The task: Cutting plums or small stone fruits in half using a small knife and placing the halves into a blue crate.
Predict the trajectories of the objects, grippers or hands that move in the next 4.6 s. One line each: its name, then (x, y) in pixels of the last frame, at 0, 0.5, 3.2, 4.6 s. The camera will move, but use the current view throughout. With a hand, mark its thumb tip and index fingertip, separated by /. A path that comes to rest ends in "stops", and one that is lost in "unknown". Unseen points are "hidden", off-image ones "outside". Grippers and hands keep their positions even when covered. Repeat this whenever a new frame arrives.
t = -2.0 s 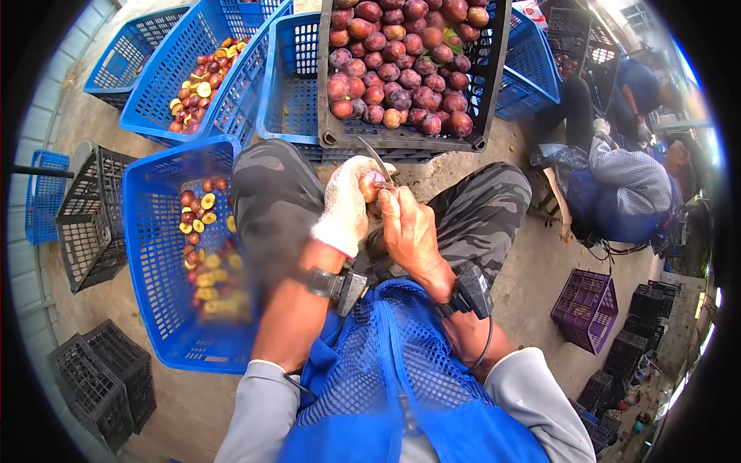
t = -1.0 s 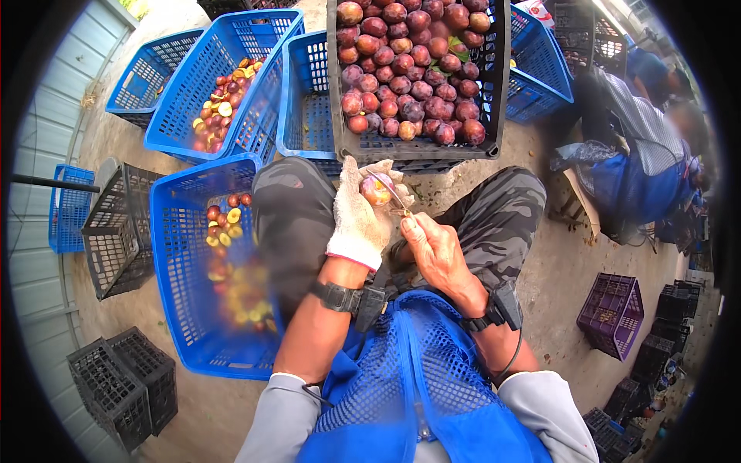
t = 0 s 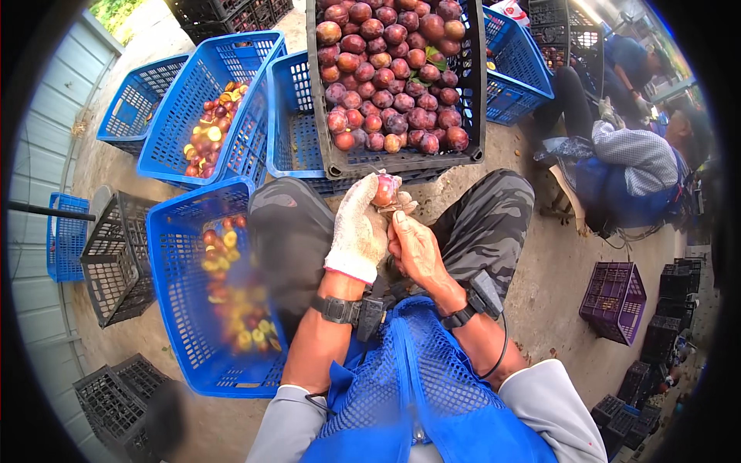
small curved knife with red handle: (391, 208) (426, 232) hidden (404, 133)
red-purple plum: (383, 190) (406, 221) hidden hidden
left hand: (372, 180)/(384, 178) (421, 230)/(420, 210) (370, 146)/(362, 140) (168, 148)/(166, 153)
right hand: (403, 216)/(398, 243) (442, 233)/(453, 264) (297, 111)/(308, 121) (409, 158)/(422, 147)

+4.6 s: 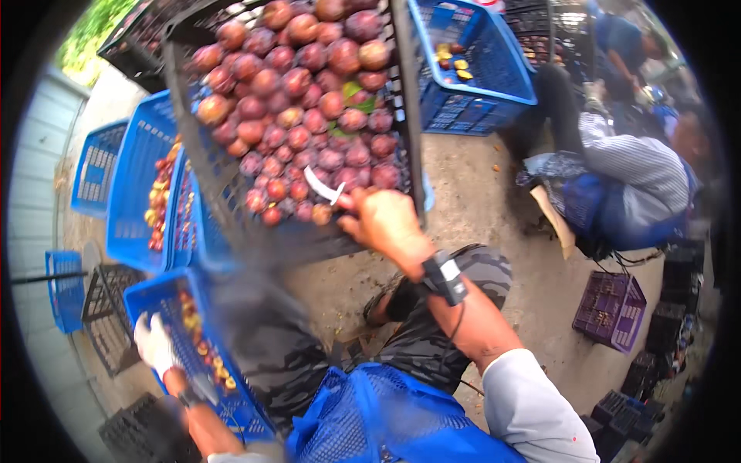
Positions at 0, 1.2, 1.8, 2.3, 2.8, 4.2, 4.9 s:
small curved knife with red handle: (337, 196) (267, 206) (272, 215) (259, 223) (326, 207) (349, 177) (338, 232)
red-purple plum: hidden hidden hidden (265, 213) (306, 211) (302, 211) (312, 208)
left hand: (120, 275)/(123, 275) (264, 217)/(283, 208) (273, 220)/(291, 213) (256, 192)/(278, 190) (282, 189)/(314, 190) (281, 196)/(310, 190) (284, 193)/(317, 182)
right hand: (347, 223)/(361, 206) (291, 231)/(303, 220) (295, 242)/(303, 234) (293, 247)/(306, 238) (336, 232)/(334, 227) (350, 201)/(364, 204) (343, 251)/(349, 259)

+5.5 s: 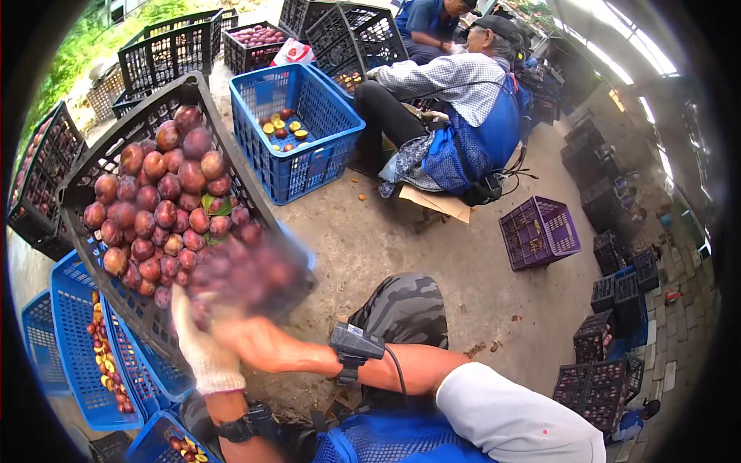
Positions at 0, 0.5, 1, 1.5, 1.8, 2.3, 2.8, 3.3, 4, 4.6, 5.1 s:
small curved knife with red handle: hidden hidden hidden (273, 327) (272, 340) (219, 286) (188, 288) (258, 233) (268, 170) (229, 240) (223, 273)
red-purple plum: (199, 313) (200, 304) (214, 350) (239, 326) (249, 343) (228, 305) (224, 310) (219, 316) (86, 383) hidden hidden
red-purple plum: hidden hidden hidden hidden hidden hidden hidden hidden hidden (229, 271) (205, 310)
left hand: (179, 298)/(182, 284) (181, 304)/(188, 283) (225, 355)/(214, 315) (257, 344)/(242, 299) (268, 364)/(262, 323) (203, 302)/(223, 288) (186, 309)/(198, 300) (186, 310)/(216, 307) (83, 391)/(95, 377) (165, 411)/(156, 386) (180, 301)/(198, 289)
right hand: (226, 331)/(229, 339) (224, 311)/(243, 346) (244, 343)/(275, 364) (283, 320)/(318, 340) (281, 336)/(320, 349) (238, 322)/(240, 302) (194, 313)/(209, 304) (263, 244)/(261, 270) (258, 202)/(262, 206) (235, 266)/(240, 271) (232, 288)/(239, 298)

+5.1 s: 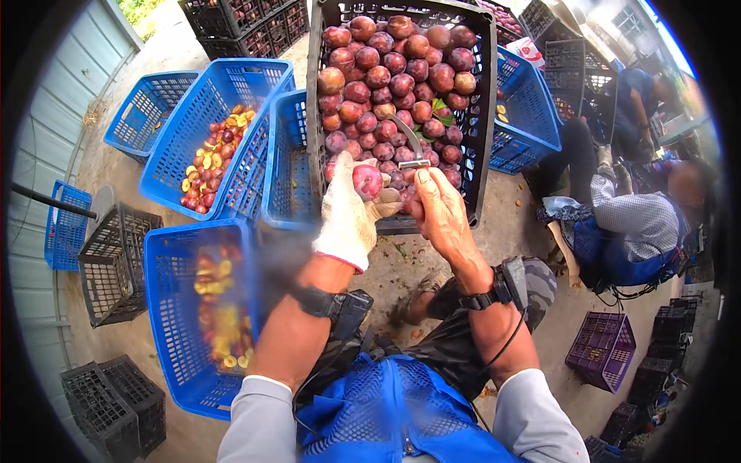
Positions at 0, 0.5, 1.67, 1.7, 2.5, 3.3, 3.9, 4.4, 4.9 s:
small curved knife with red handle: (416, 163) (417, 181) (386, 178) (386, 176) (417, 181) (385, 199) (414, 228) (410, 221) (495, 162)
red-purple plum: (366, 182) (390, 190) hidden hidden (356, 189) (377, 188) (384, 211) (388, 206) (380, 189)
left hand: (353, 159)/(372, 163) (387, 160)/(398, 167) (370, 166)/(372, 163) (368, 164)/(370, 161) (337, 161)/(362, 166) (376, 160)/(373, 148) (390, 220)/(394, 199) (393, 204)/(396, 185) (370, 174)/(403, 183)
right hand: (417, 179)/(409, 192) (424, 194)/(416, 215) (382, 194)/(390, 200) (379, 193)/(385, 197) (422, 196)/(416, 222) (391, 216)/(387, 222) (424, 236)/(436, 262) (419, 229)/(424, 260) (472, 185)/(472, 197)

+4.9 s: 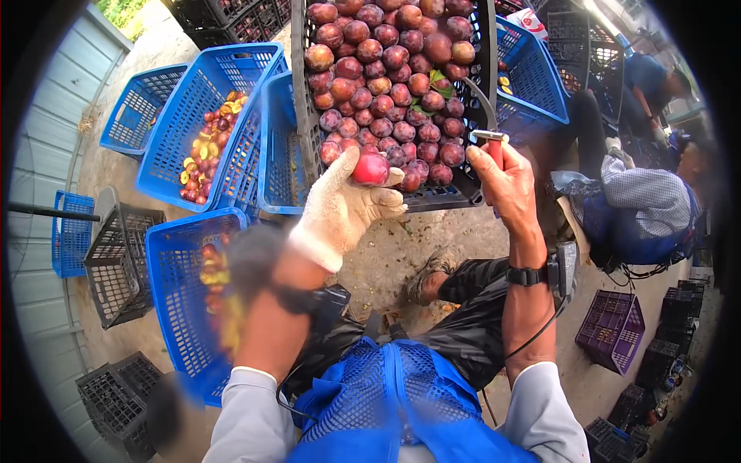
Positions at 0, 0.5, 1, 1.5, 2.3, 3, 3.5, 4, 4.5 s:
small curved knife with red handle: (491, 135) (413, 143) (415, 141) (458, 136) (430, 151) (423, 158) (414, 171) (406, 169) (421, 149)
red-purple plum: (370, 170) (381, 170) (390, 170) (324, 174) (175, 152) hidden hidden hidden hidden
red-purple plum: hidden hidden hidden (410, 180) (410, 180) (366, 178) (387, 178) (380, 173) (365, 178)
left hand: (359, 156)/(395, 162) (393, 165)/(395, 157) (365, 154)/(382, 156) (326, 148)/(358, 162) (180, 157)/(191, 151) (356, 152)/(382, 160) (375, 152)/(398, 159) (375, 157)/(386, 150) (349, 153)/(373, 159)
right hand: (467, 160)/(468, 173) (404, 164)/(407, 181) (381, 162)/(395, 155) (448, 144)/(436, 160) (429, 172)/(439, 173) (426, 173)/(422, 177) (423, 185)/(419, 193) (408, 183)/(410, 188) (422, 167)/(433, 172)

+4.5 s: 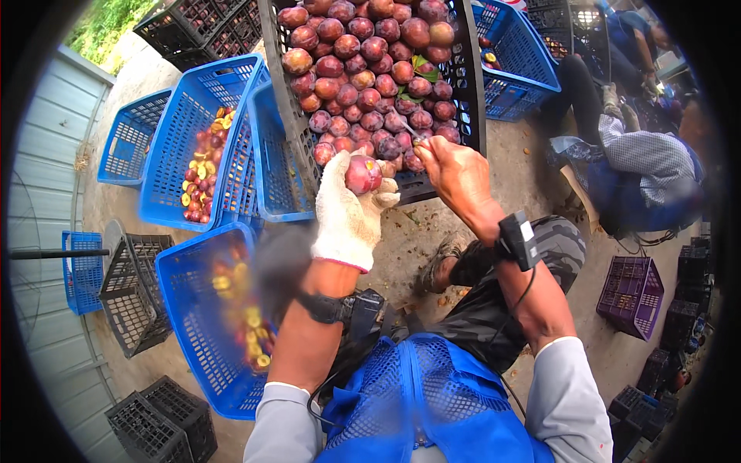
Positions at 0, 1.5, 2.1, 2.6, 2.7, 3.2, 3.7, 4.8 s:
small curved knife with red handle: (417, 139) (404, 185) (415, 200) (431, 220) (483, 129) (462, 125) (442, 122) (476, 117)
red-purple plum: (362, 175) (377, 173) (383, 184) (393, 240) (375, 184) hidden hidden (369, 160)
left hand: (344, 152)/(369, 155) (371, 166)/(380, 151) (397, 190)/(399, 161) (403, 250)/(407, 226) (376, 177)/(402, 179) (358, 163)/(363, 159) (402, 135)/(407, 133) (345, 133)/(376, 141)
right hand: (421, 157)/(432, 161) (412, 192)/(426, 217) (426, 204)/(437, 234) (440, 226)/(453, 237) (458, 170)/(467, 182) (367, 166)/(365, 175) (414, 136)/(419, 134) (466, 125)/(451, 141)

